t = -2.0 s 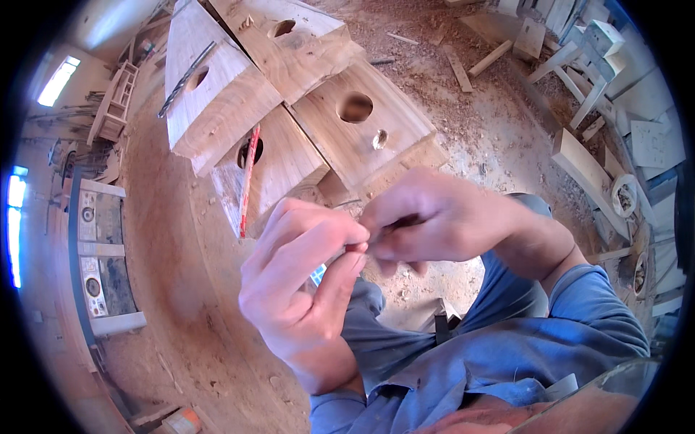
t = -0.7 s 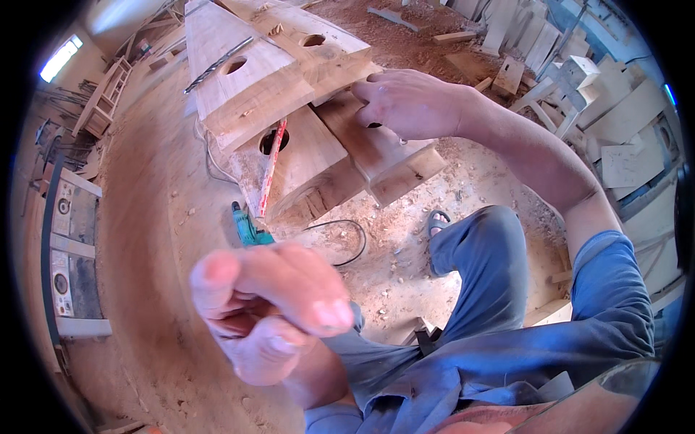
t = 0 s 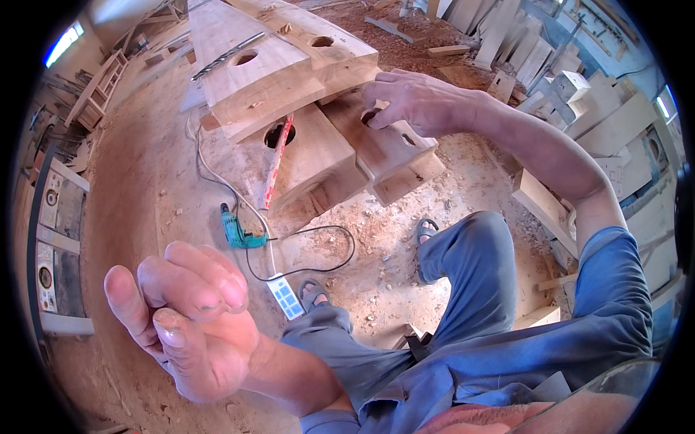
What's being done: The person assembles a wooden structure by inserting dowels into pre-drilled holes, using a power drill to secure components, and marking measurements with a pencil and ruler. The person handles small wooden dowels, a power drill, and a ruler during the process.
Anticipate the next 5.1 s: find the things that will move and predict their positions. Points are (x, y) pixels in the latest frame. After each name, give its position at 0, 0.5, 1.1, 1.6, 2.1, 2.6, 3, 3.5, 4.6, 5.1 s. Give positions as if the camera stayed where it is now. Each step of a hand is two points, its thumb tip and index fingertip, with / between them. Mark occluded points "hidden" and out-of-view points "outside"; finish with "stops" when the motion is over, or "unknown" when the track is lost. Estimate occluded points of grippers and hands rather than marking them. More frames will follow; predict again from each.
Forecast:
peanut in shell: hidden hidden hidden hidden hidden hidden (380, 123) (334, 184) hidden hidden
left hand: (169, 341)/(115, 253) (166, 321)/(119, 236) (170, 306)/(119, 231) (181, 295)/(132, 218) (193, 273)/(151, 193) (235, 228)/(208, 159) (254, 207)/(233, 139) (310, 142)/(296, 116) (144, 194)/(162, 153) (116, 235)/(122, 214)
right hand: (394, 124)/(386, 125) (395, 124)/(386, 125) (402, 120)/(390, 124) (404, 125)/(381, 122) (393, 127)/(384, 123) (400, 123)/(383, 121) (391, 119)/(381, 118) (381, 95)/(360, 82) (400, 130)/(393, 129) (406, 132)/(394, 132)

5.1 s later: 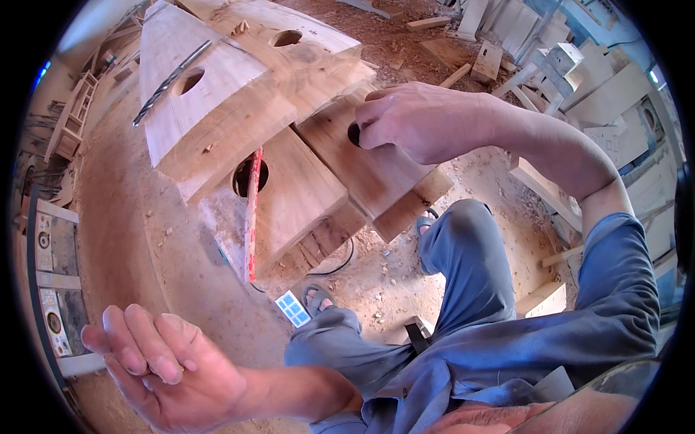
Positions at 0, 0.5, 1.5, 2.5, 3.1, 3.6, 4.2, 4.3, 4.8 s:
peanut in shell: hidden hidden (168, 377) hidden (165, 385) (159, 398) stops
left hand: (109, 359)/(105, 342) (110, 371)/(99, 352) (113, 370)/(92, 347) (111, 358)/(94, 332) (114, 380)/(88, 358) (113, 391)/(97, 380) (116, 401)/(98, 390) (117, 395)/(100, 385) (116, 391)/(97, 381)
right hand: (403, 140)/(389, 141) (400, 126)/(394, 129) (397, 125)/(359, 124) (383, 141)/(363, 132) (393, 149)/(383, 138) (395, 142)/(393, 139) (399, 132)/(391, 134) (399, 133)/(391, 132) (430, 108)/(389, 94)

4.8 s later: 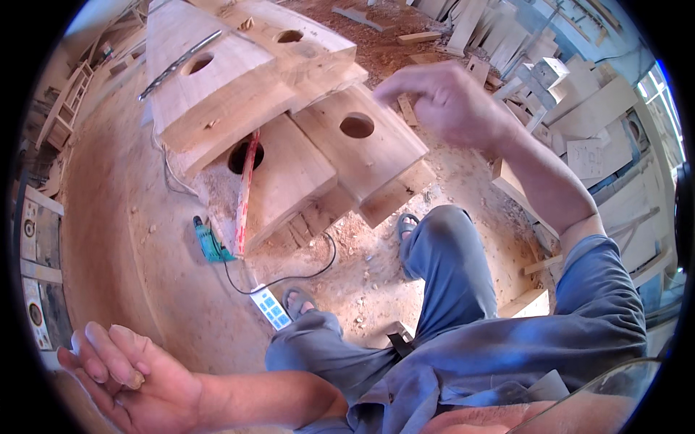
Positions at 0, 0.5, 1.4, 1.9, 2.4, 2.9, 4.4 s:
peanut in shell: (136, 380) (146, 400) (371, 247) (434, 205) (418, 212) (415, 227) (380, 231)
left hand: (90, 367)/(71, 353) (93, 391)/(70, 369) (325, 277)/(313, 189) (418, 220)/(396, 161) (410, 241)/(378, 196) (417, 239)/(387, 185) (395, 228)/(389, 229)
right hand: (416, 105)/(378, 91) (354, 119)/(327, 96) (373, 278)/(363, 248) (445, 204)/(434, 213) (435, 206)/(399, 211) (417, 195)/(410, 234) (403, 208)/(411, 239)

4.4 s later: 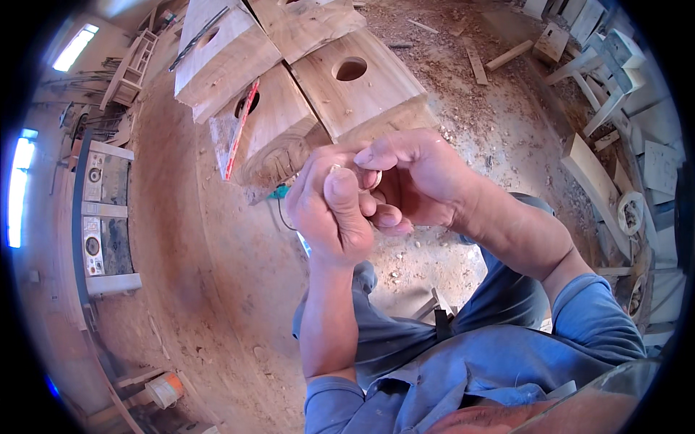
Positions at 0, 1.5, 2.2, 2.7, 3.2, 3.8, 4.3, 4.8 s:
red carpenter pencil: (241, 127) (241, 127) (241, 127) (241, 127) (241, 127) (241, 127) (248, 118) (262, 127)
peanut in shell: (339, 170) (293, 193) (339, 182) hidden hidden hidden hidden hidden
left hand: (343, 167)/(361, 171) (263, 201)/(305, 157) (302, 176)/(347, 157) (434, 184)/(450, 175) (428, 180)/(445, 169) (386, 169)/(398, 155) (239, 160)/(227, 151) (224, 150)/(215, 138)
right hand: (358, 147)/(367, 182) (340, 234)/(344, 216) (485, 362)/(466, 360) (499, 377)/(466, 380) (515, 375)/(477, 374) (437, 338)/(416, 301) (362, 240)/(361, 230) (346, 211)/(334, 213)

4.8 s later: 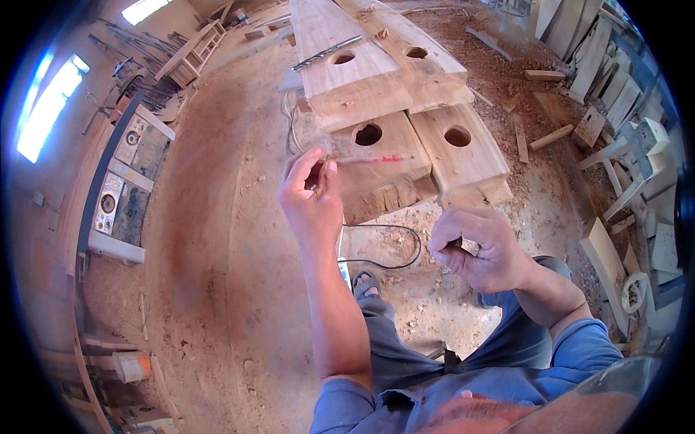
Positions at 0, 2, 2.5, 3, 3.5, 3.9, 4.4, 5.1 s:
red carpenter pencil: (369, 159) hidden (447, 292) (398, 299) (364, 261) (357, 282) (359, 257) hidden
long metal drill bit: (327, 52) (477, 81) (395, 323) (258, 357) (224, 334) (224, 297) (227, 298) (268, 273)
black power cord with plug: (418, 245) (418, 245) (418, 245) (418, 245) (418, 245) (418, 245) (416, 256) (313, 310)
left hand: (328, 167)/(321, 153) (150, 307)/(146, 303) (395, 347)/(405, 333) (271, 361)/(285, 351) (219, 330)/(229, 318) (218, 291)/(231, 285) (223, 293)/(236, 288) (273, 275)/(283, 277)
right hand: (443, 250)/(440, 249) (531, 74)/(526, 58) (427, 326)/(436, 325) (388, 316)/(385, 321) (367, 267)/(368, 262) (358, 288)/(359, 283) (364, 261)/(362, 254) (327, 322)/(321, 320)

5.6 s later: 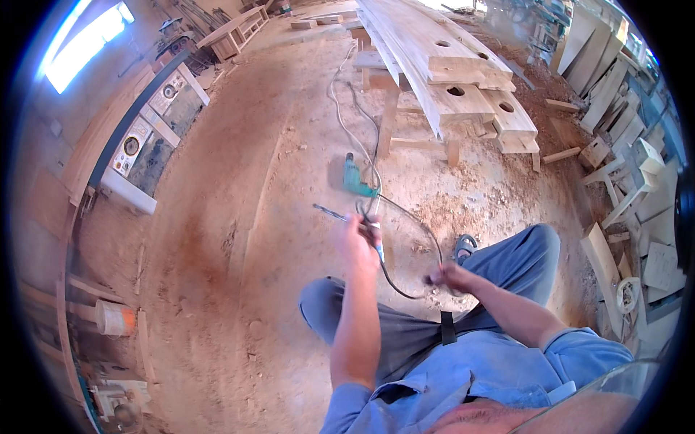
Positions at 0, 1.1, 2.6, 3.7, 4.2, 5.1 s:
red carpenter pencil: hidden hidden hidden (376, 249) (369, 262) (373, 245)
long metal drill bit: (342, 217) (248, 257) hidden (274, 206) (271, 204) (275, 191)
black power cord with plug: (407, 295) (433, 211) (424, 289) (405, 314) (399, 304) (404, 306)
left hand: (353, 215)/(363, 219) (240, 251)/(250, 241) (371, 316)/(374, 313) (267, 205)/(278, 199) (265, 203)/(274, 197) (270, 192)/(281, 184)
right hand: (432, 276)/(427, 282) (564, 181)/(560, 179) (449, 185)/(449, 186) (388, 248)/(388, 249) (378, 254)/(380, 254) (381, 248)/(382, 246)

